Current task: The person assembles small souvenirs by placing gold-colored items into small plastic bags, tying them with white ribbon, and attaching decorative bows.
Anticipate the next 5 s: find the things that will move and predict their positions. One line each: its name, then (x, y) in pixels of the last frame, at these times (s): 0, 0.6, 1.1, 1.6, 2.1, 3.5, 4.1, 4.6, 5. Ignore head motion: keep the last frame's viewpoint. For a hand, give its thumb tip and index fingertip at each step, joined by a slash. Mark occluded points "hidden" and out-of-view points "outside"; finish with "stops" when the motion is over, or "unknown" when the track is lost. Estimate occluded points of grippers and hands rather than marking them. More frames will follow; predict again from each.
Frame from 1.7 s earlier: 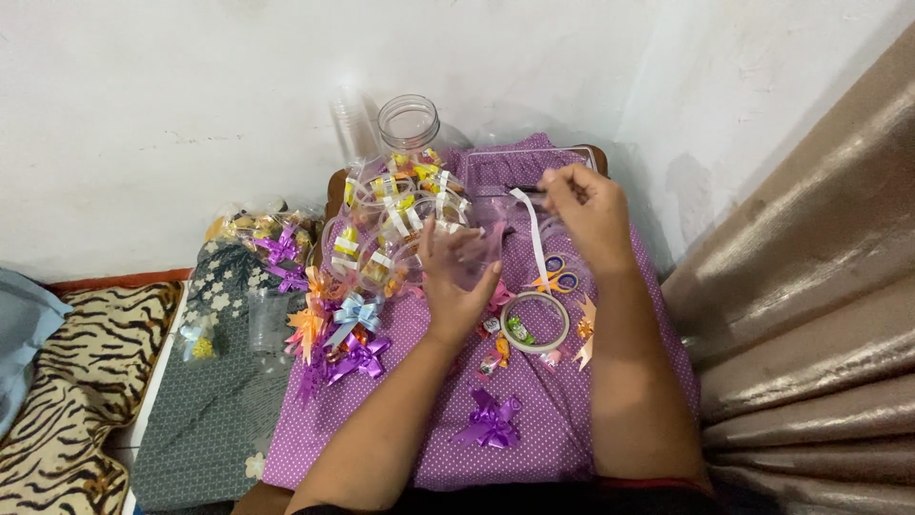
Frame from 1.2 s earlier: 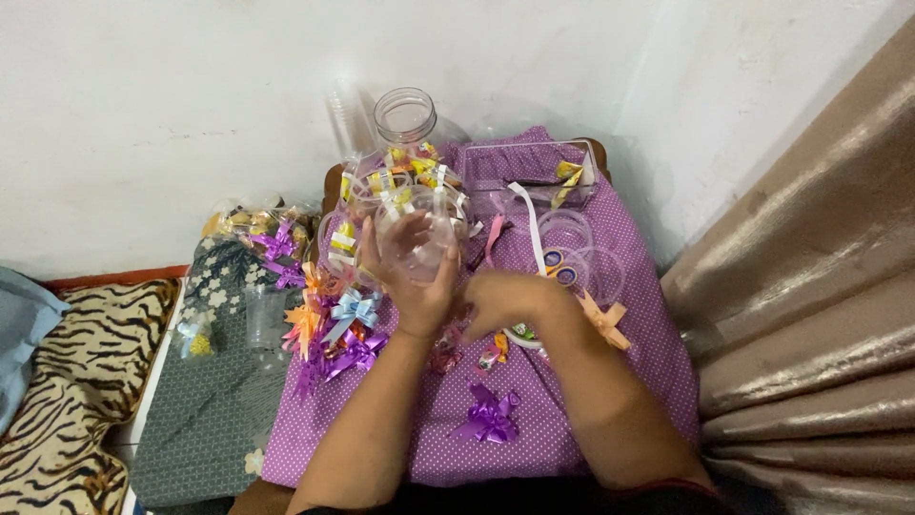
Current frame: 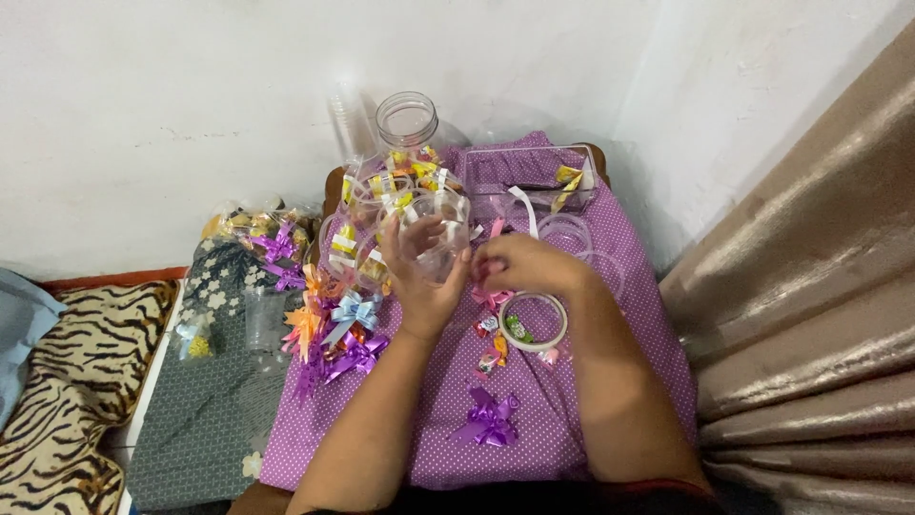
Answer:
clear plastic cup: (433, 240) (489, 244) (485, 250) (487, 248) (477, 242) (443, 235) (446, 233) (471, 237) (483, 249)
pink wrapped candy: (489, 267) (499, 214) (498, 223) (498, 233) hidden (462, 257) (462, 253) (475, 256) (488, 263)
red wrapped candy: (485, 326) (485, 326) (485, 326) (485, 326) (485, 326) (485, 326) (469, 300) (517, 184) (491, 240)
left hand: (468, 244)/(388, 210) (519, 280)/(474, 207) (515, 276)/(459, 200) (519, 277)/(459, 198) (502, 265)/(442, 195) (480, 254)/(402, 195) (475, 255)/(397, 199) (497, 260)/(430, 194) (514, 275)/(472, 213)
right hand: (484, 296)/(473, 274) (498, 239)/(501, 213) (479, 227)/(469, 220) (502, 207)/(471, 209) (539, 176)/(512, 187) (486, 325)/(486, 315) (465, 316)/(476, 304) (521, 194)/(520, 181) (489, 207)/(491, 206)

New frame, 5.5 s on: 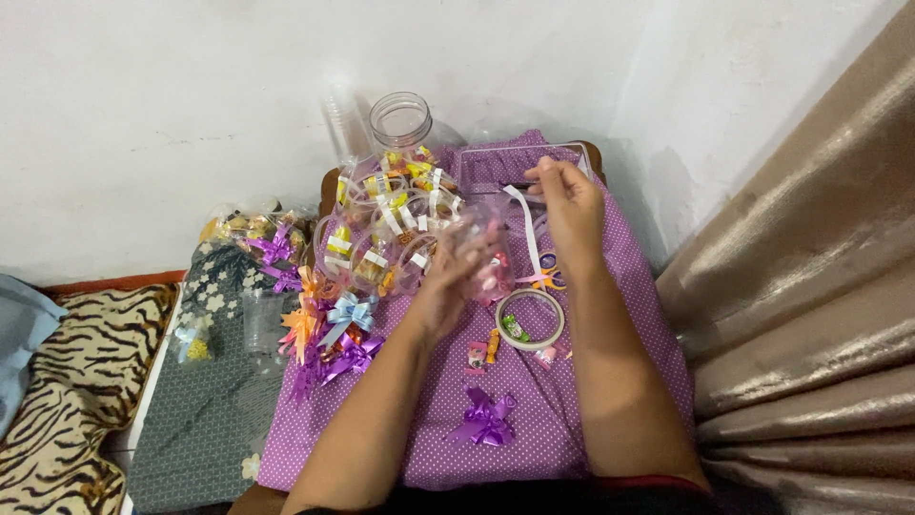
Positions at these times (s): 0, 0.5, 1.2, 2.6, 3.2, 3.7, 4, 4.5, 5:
clear plastic cup: (483, 257) (482, 258) (503, 280) (496, 271) (495, 267) stops
yellow and gold snack packet: (561, 181) (561, 181) (569, 186) (503, 207) (504, 229) (506, 226) (528, 198) (504, 235) (494, 256)
left hand: (482, 250)/(478, 218) (485, 259)/(481, 231) (522, 317)/(521, 267) (521, 315)/(514, 258) (520, 305)/(513, 260) (511, 297)/(504, 257) (516, 298)/(500, 244) (516, 298)/(497, 247) (514, 290)/(497, 241)
right hand: (547, 164)/(530, 179) (505, 187)/(495, 202) (582, 171)/(586, 166) (558, 165)/(523, 182) (515, 201)/(510, 207) (501, 223)/(500, 202) (541, 184)/(546, 163) (499, 232)/(501, 212) (495, 248)/(503, 238)

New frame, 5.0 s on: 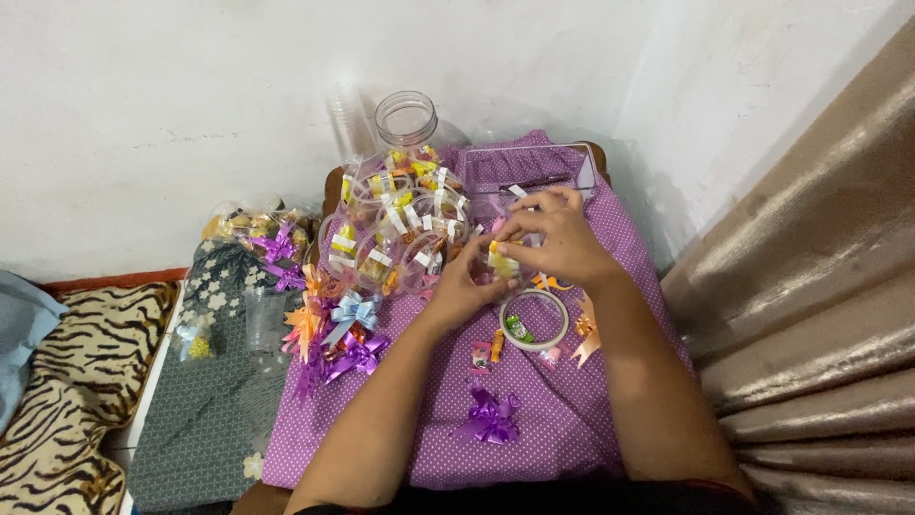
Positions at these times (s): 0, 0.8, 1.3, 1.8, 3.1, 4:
clear plastic cup: (497, 265) (498, 265) (500, 268) (497, 271) (494, 287) (490, 283)
yellow and gold snack packet: (502, 257) (503, 256) (507, 268) (500, 268) (495, 287) (490, 283)
left hand: (520, 292)/(503, 242) (521, 294)/(502, 241) (523, 297)/(510, 243) (508, 283)/(506, 244) (510, 300)/(505, 283) (502, 300)/(499, 281)
right hand: (502, 250)/(510, 240) (539, 237)/(504, 239) (509, 259)/(518, 254) (502, 256)/(509, 255) (571, 181)/(567, 206) (582, 221)/(580, 221)

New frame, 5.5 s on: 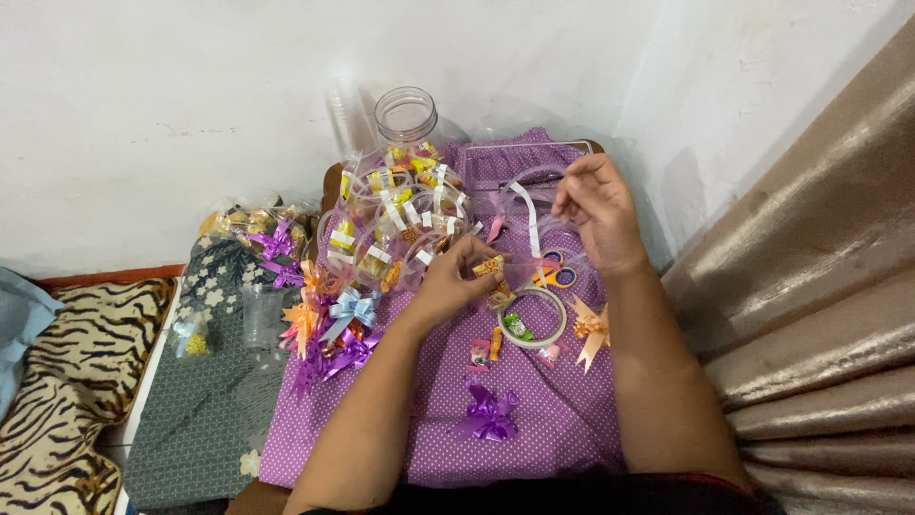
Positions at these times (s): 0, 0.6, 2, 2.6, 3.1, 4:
clear plastic cup: (490, 276) (490, 277) (525, 337) (493, 317) (496, 311) (468, 350)
yellow and gold snack packet: (492, 275) (490, 275) (520, 339) (495, 319) (496, 314) (462, 353)
clear round plastic lid: (540, 197) (560, 244) (531, 239) (529, 231) hidden hidden
left hand: (502, 292)/(496, 265) (504, 292)/(497, 265) (530, 327)/(530, 318) (502, 309)/(502, 298) (503, 310)/(503, 298) (468, 338)/(478, 328)
right hand: (571, 178)/(573, 170) (533, 198)/(504, 229) (514, 211)/(499, 231) (525, 228)/(517, 218) (502, 242)/(493, 225) (462, 272)/(457, 261)

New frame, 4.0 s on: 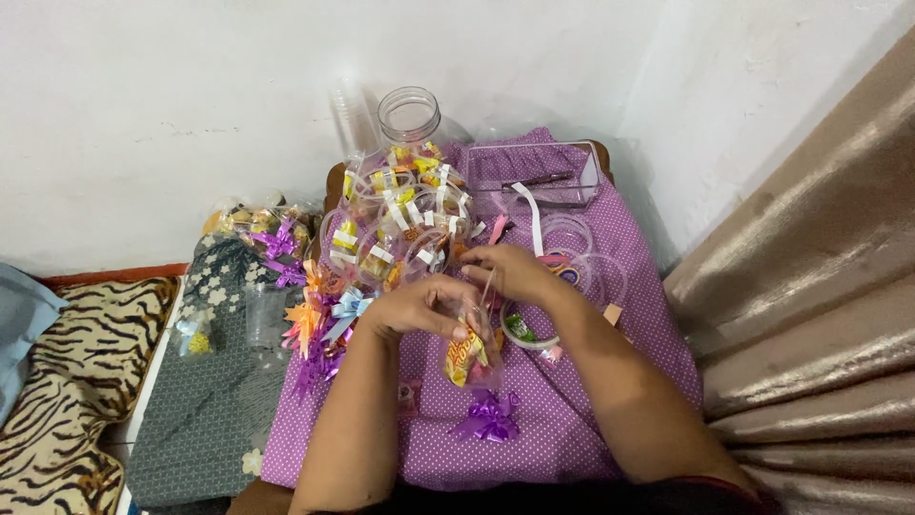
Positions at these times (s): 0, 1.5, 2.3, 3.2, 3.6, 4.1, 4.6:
clear plastic cup: (470, 351) (471, 351) (457, 316) (457, 309) (466, 279) (456, 267) (457, 270)
yellow and gold snack packet: (465, 353) (464, 354) (459, 322) (459, 313) (468, 283) (459, 271) (459, 273)
filled lidded cup with white tape: (429, 259) (459, 242) (522, 149) (493, 185) (487, 152) stops
left hand: (471, 338)/(481, 329) (468, 346)/(476, 334) (466, 313)/(469, 299) (470, 300)/(468, 288) (471, 270)/(467, 259) (460, 263)/(455, 250) (458, 266)/(457, 252)
right hand: (465, 273)/(460, 261) (480, 249)/(480, 221) (537, 153)/(553, 138) (514, 178)/(513, 170) (500, 225)/(485, 225) (461, 252)/(461, 238) (463, 263)/(465, 250)

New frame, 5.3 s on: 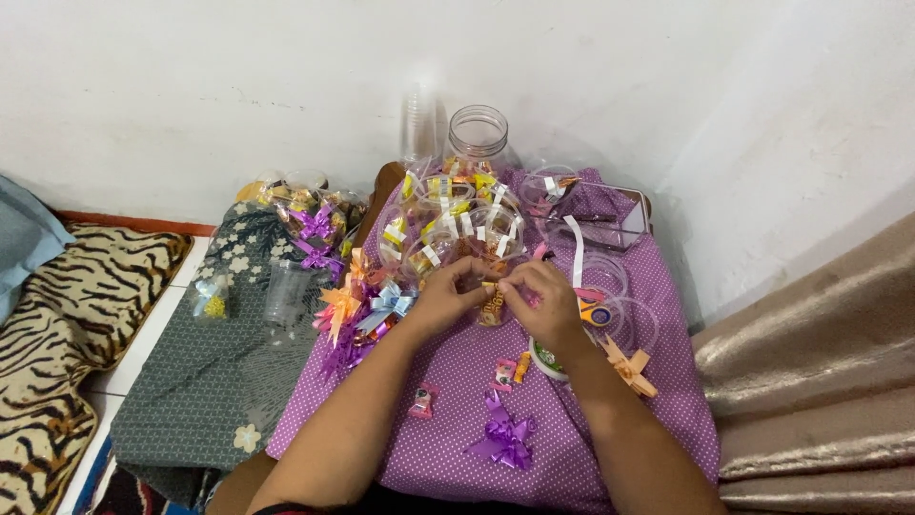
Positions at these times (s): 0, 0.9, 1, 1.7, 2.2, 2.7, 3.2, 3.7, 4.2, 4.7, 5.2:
right hand: (500, 287)/(505, 287) (504, 285)/(505, 275) (502, 285)/(502, 275) (501, 289)/(502, 279) (504, 292)/(500, 279) (509, 287)/(500, 272) stops

